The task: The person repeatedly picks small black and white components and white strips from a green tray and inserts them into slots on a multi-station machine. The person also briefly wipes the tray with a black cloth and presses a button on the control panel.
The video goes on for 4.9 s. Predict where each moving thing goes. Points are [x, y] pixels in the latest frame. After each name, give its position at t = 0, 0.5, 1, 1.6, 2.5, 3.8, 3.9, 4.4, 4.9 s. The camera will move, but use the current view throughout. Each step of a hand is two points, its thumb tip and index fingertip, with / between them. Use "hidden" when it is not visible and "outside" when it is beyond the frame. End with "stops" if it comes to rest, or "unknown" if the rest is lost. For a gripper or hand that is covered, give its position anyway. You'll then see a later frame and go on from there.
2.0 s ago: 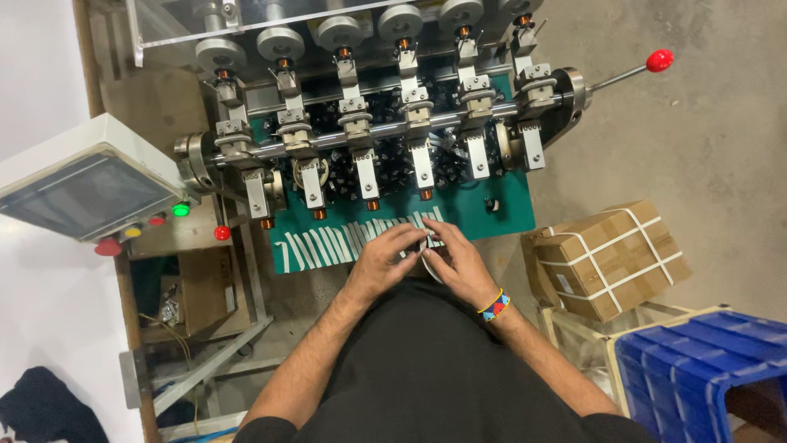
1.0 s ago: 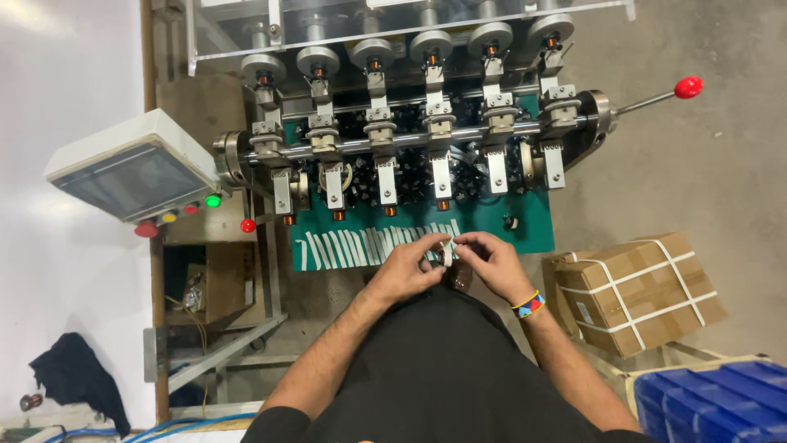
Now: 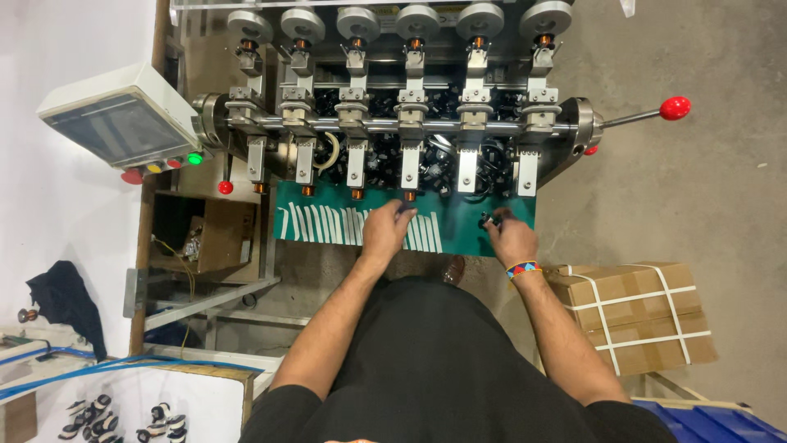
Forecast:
copper coil on black bobbin: [409, 197] [411, 206] [370, 218] [396, 226] [393, 241] [384, 228] [385, 236] [412, 235] [431, 255]
white tape strip: [437, 231] [437, 231] [437, 231] [437, 231] [437, 231] [398, 238] [393, 241] [421, 239] [434, 255]
left hand: [423, 221]/[413, 221] [400, 247]/[394, 225] [370, 234]/[372, 211] [393, 233]/[403, 215] [399, 247]/[397, 227] [370, 230]/[383, 222] [369, 230]/[386, 228] [402, 254]/[409, 215] [419, 234]/[423, 247]
right hand: [483, 222]/[492, 212] [414, 191]/[403, 205] [397, 231]/[385, 250] [401, 256]/[402, 265] [429, 211]/[432, 192] [397, 238]/[399, 235] [395, 232]/[394, 226] [417, 232]/[419, 229] [431, 259]/[433, 247]

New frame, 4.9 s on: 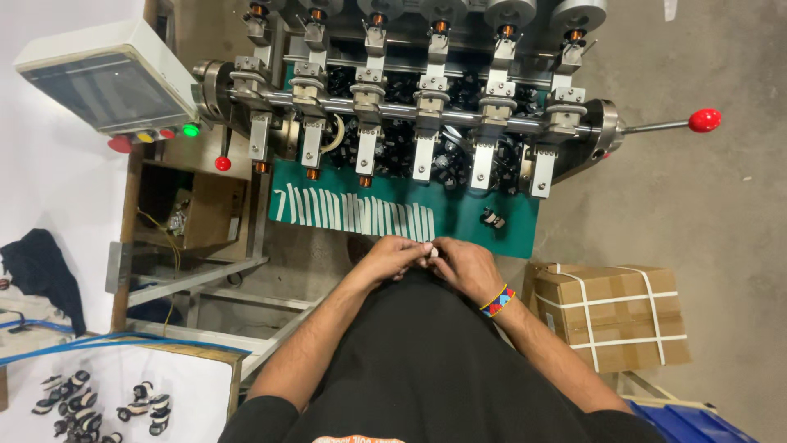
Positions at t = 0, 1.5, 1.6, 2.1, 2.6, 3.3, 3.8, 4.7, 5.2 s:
copper coil on black bobbin: [433, 252] [472, 224] stops
copper coil on black bobbin: [364, 181] [371, 234] [374, 225] [403, 246] [389, 221] [364, 219] [367, 215] [411, 245] [461, 242]
white tape strip: [432, 223] [432, 223] [432, 223] [432, 223] [432, 223] [380, 247] [391, 234] [419, 248] hidden
left hand: [424, 231]/[425, 244] [371, 246]/[383, 226] [374, 236]/[384, 215] [408, 252]/[418, 233] [390, 232]/[388, 212] [375, 238]/[375, 208] [377, 230]/[384, 209] [410, 260]/[414, 215] [367, 199]/[361, 195]
right hand: [434, 257]/[437, 244] [395, 219]/[389, 250] [400, 218]/[386, 249] [422, 236]/[422, 238] [407, 254]/[401, 250] [382, 241]/[382, 229] [391, 256]/[391, 260] [423, 238]/[425, 234] [453, 244]/[455, 241]

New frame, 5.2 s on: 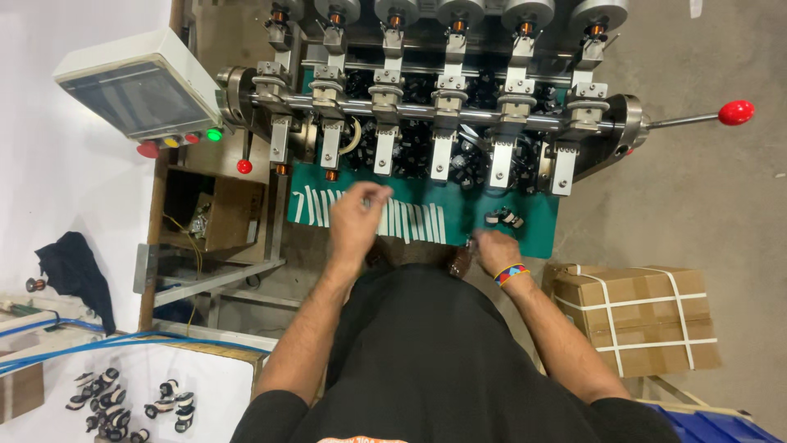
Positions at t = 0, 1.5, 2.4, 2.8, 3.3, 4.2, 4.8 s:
copper coil on black bobbin: [481, 235] [476, 219] stops
copper coil on black bobbin: [331, 175] [380, 224] [433, 224] [394, 234] [380, 225] [401, 227] [423, 239]
white tape strip: [441, 224] [441, 224] [441, 224] [441, 224] [398, 230] [404, 233] [431, 238]
left hand: [387, 192]/[380, 189] [382, 238]/[392, 217] [420, 231]/[421, 209] [399, 244]/[397, 222] [391, 242]/[393, 219] [395, 232]/[411, 223] [423, 254]/[423, 209]
right hand: [473, 237]/[475, 234] [400, 211]/[400, 243] [422, 253]/[420, 268] [437, 216]/[440, 200] [403, 248]/[402, 236] [423, 239]/[427, 235] [437, 233]/[434, 225]

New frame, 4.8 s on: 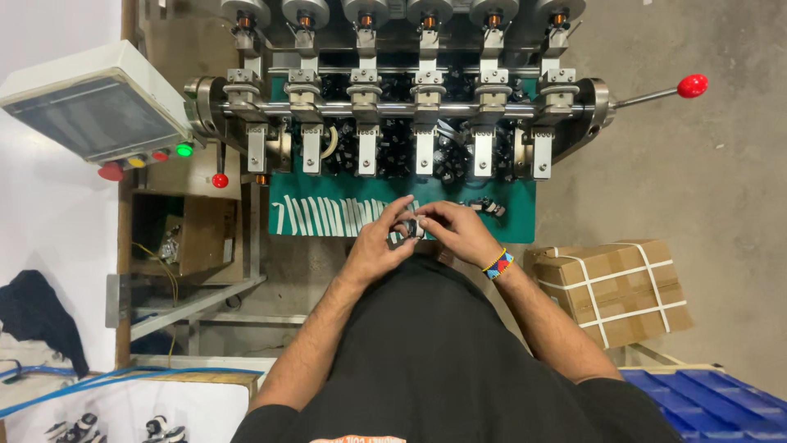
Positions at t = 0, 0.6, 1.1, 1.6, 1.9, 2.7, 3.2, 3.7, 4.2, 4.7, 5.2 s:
copper coil on black bobbin: [412, 229] [421, 246] [451, 206] stops
copper coil on black bobbin: [262, 180] [262, 180] [257, 162] [264, 187] [288, 215] [384, 238] [397, 209] [377, 233] [364, 220] [370, 210] [387, 214]
white tape strip: hidden [418, 218] [418, 218] [418, 218] [418, 218] [418, 218] [418, 218] [419, 221] [380, 254] [383, 225] [395, 219]
left hand: [412, 244]/[406, 199] [411, 240]/[409, 223] [287, 168]/[280, 162] [285, 207]/[290, 209] [305, 225]/[300, 202] [394, 246]/[407, 230] [393, 219]/[388, 199] [379, 243]/[376, 224] [374, 239]/[374, 209] [370, 220]/[381, 204] [388, 234]/[395, 196]
right hand: [423, 222]/[419, 215] [423, 256]/[424, 244] [431, 215]/[442, 205] [276, 175]/[273, 182] [312, 205]/[312, 232] [408, 216]/[406, 221] [403, 243]/[407, 252] [410, 199]/[411, 191] [378, 226]/[381, 211] [397, 244]/[399, 242] [417, 216]/[419, 204]

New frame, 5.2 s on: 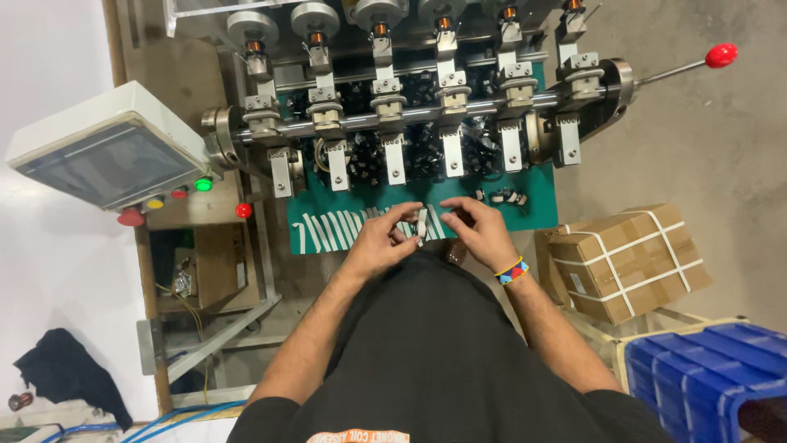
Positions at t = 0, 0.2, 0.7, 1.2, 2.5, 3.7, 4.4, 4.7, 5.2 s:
copper coil on black bobbin: [418, 223] [435, 229] [464, 243] [501, 208] hidden hidden hidden hidden hidden
white tape strip: [422, 225] [441, 228] hidden hidden hidden hidden hidden hidden hidden
handful of black bobbins: hidden hidden hidden hidden hidden hidden [433, 205] [407, 220] [440, 226]
black plastic bobbin: hidden hidden hidden hidden hidden hidden hidden [452, 200] [503, 195]
left hand: [415, 240]/[416, 202] [429, 248]/[425, 204] [462, 242]/[451, 221] [436, 210]/[399, 181] [419, 126]/[422, 99] [415, 120]/[431, 122] [436, 186]/[434, 185] [422, 188]/[441, 195] [446, 201]/[458, 206]
right hand: [441, 219]/[441, 206] [444, 227]/[443, 218] [479, 259]/[475, 239] [490, 218]/[501, 212] [500, 287]/[499, 289] [497, 289]/[496, 291] [442, 198]/[446, 189] [448, 212]/[445, 202] [494, 198]/[485, 196]

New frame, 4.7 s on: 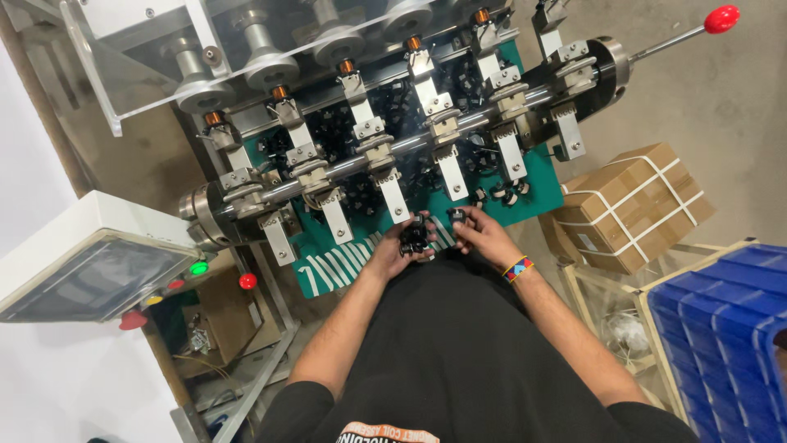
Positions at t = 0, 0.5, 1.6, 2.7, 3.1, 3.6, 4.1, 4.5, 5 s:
handful of black bobbins: [413, 239] [448, 236] [477, 224] [441, 236] [418, 246] [419, 263] [412, 253] [374, 274] [380, 275]
black plastic bobbin: [457, 217] [510, 201] [568, 166] stops
black plastic bobbin: hidden hidden hidden [483, 228] [462, 214] [459, 209] stops
black plastic bobbin: hidden hidden hidden hidden hidden hidden [419, 237] [408, 220] [412, 215]
left hand: [421, 204]/[441, 203] [448, 210]/[460, 210] [489, 230]/[488, 200] [455, 235]/[446, 231] [423, 230]/[410, 232] [409, 239]/[414, 234] [419, 256]/[408, 217] [384, 252]/[383, 240] [380, 249]/[383, 263]
right hand: [452, 220]/[446, 209] [497, 196]/[486, 195] [497, 209]/[483, 207] [470, 217]/[454, 223] [452, 207]/[441, 204] [450, 194]/[440, 198] [413, 238]/[408, 238] [415, 209]/[398, 215] [405, 229]/[391, 224]

